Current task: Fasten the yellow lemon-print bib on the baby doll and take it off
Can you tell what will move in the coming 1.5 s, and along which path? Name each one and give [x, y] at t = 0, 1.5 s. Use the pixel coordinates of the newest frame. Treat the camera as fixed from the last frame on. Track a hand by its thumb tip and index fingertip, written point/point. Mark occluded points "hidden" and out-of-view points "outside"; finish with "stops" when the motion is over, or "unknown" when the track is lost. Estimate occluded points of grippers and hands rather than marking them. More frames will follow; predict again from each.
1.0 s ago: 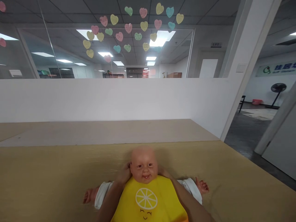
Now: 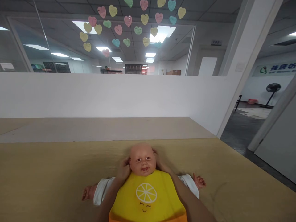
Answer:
yellow lemon-print bib: [147, 202] [144, 197]
left hand: [134, 165]/[138, 161] [131, 160]/[132, 157]

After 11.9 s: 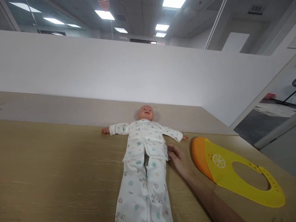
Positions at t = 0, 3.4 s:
left hand: [152, 174]/[148, 163] [145, 177]/[157, 175]
right hand: [168, 151]/[164, 145] [184, 176]/[177, 162]

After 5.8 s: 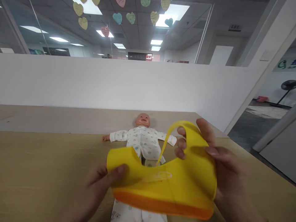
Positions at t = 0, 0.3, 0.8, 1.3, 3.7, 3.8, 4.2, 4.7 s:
yellow lemon-print bib: [163, 184] [151, 146] [145, 135] [142, 137] [144, 142] stops
baby doll in white pajamas: [142, 150] [142, 150] [142, 150] [142, 150] [143, 144] [143, 144] stops
left hand: [123, 167]/[127, 168] [128, 130]/[130, 129] [134, 119]/[129, 108] [136, 122]/[135, 123] [135, 121]/[139, 121] [136, 122]/[139, 122] [137, 125]/[139, 121] [135, 125]/[134, 120]
right hand: [204, 148]/[201, 123] [174, 114]/[175, 92] [151, 113]/[152, 104] [148, 120]/[151, 115] [145, 121]/[143, 120] unknown

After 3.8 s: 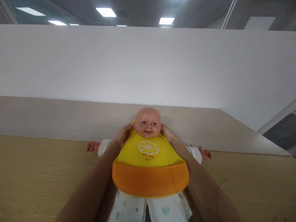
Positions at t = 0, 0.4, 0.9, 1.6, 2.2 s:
left hand: [137, 126]/[142, 125] [139, 132]/[142, 124] [136, 131]/[134, 121] [135, 130]/[135, 122] [134, 126]/[137, 122]

